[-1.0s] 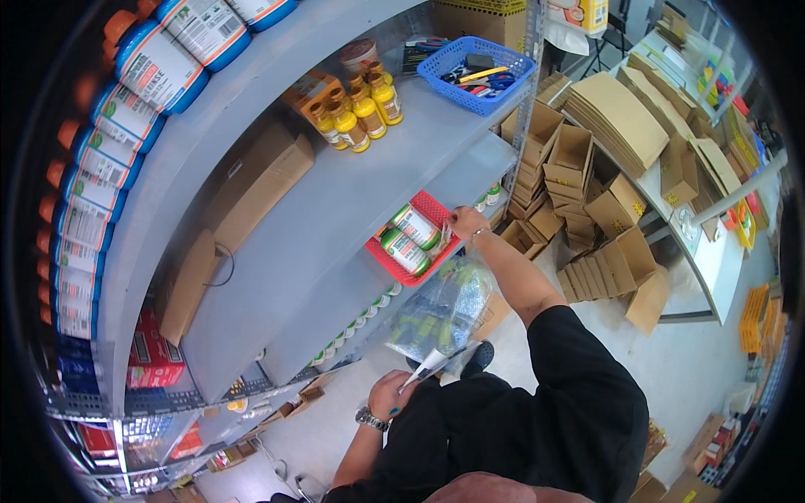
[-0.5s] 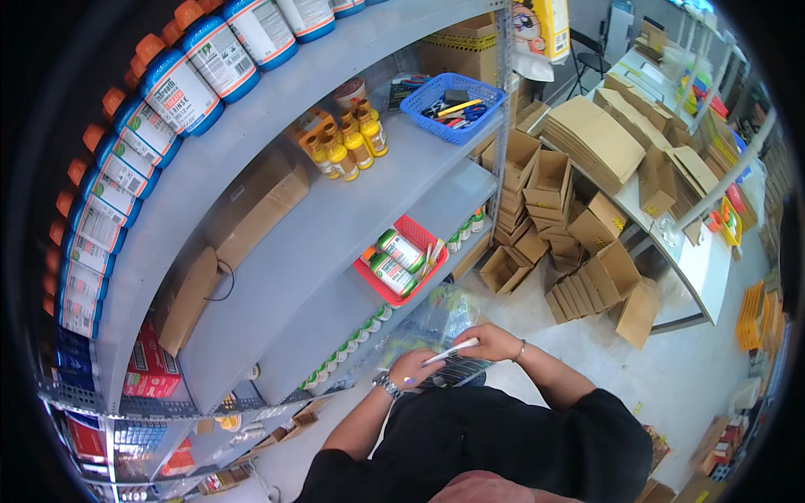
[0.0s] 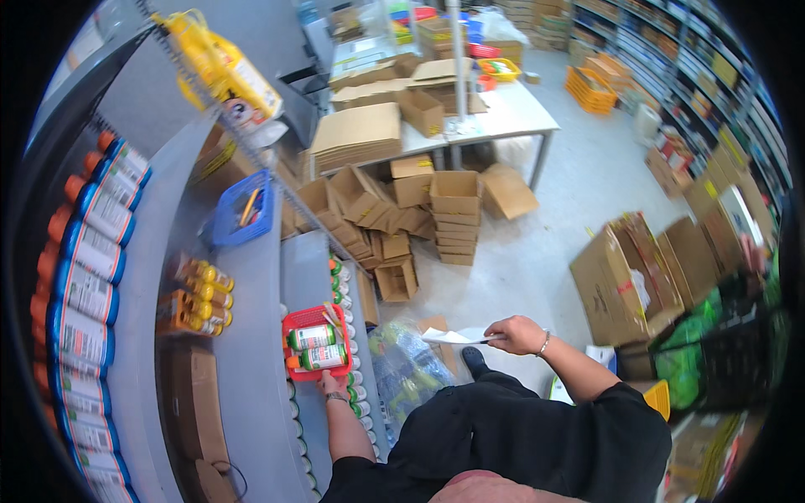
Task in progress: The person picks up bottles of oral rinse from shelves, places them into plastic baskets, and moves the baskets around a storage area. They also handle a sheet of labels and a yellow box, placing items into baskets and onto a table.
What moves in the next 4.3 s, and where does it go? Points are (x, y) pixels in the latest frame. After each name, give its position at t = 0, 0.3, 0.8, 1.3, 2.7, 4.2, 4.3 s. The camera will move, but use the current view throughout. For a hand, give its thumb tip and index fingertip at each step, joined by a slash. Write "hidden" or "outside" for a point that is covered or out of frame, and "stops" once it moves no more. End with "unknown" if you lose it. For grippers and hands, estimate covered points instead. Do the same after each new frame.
red plastic basket with oral rinse bottles: (316, 342) (317, 340) (378, 342) (529, 215) (518, 90) stops
white sheet of labels: (455, 340) (496, 369) (535, 347) (617, 267) (636, 109) (613, 141) (612, 140)
left hand: (326, 365)/(329, 366) (330, 365)/(331, 359) (386, 376)/(383, 367) (522, 252)/(512, 248) (548, 127)/(543, 129) (665, 51)/(661, 49) (663, 48)/(658, 46)
right hand: (492, 345)/(489, 337) (524, 386)/(523, 377) (564, 351)/(562, 344) (636, 268)/(635, 263) (646, 116)/(645, 117) (604, 129)/(600, 130) (602, 127)/(599, 129)

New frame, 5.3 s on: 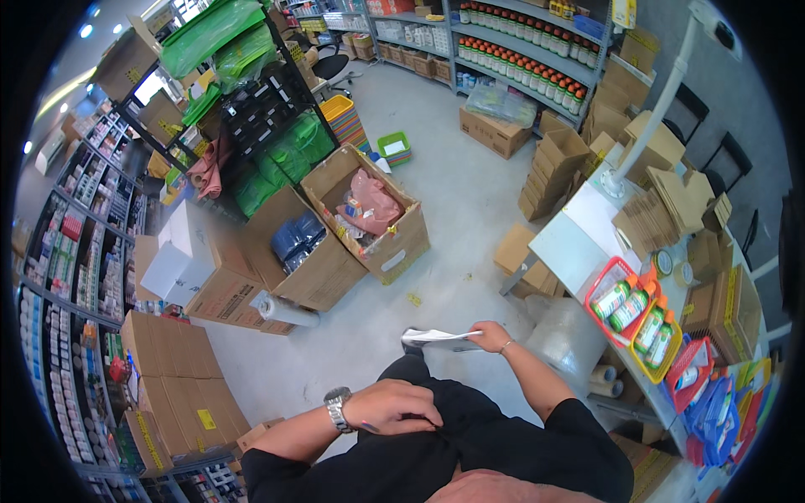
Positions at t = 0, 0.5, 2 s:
white sheet of labels: (440, 337) (457, 230) (427, 122)
left hand: (430, 428)/(438, 423) (437, 195)/(444, 191) (404, 138)/(401, 153)
right hand: (470, 338)/(471, 335) (459, 227)/(460, 227) (425, 109)/(427, 113)

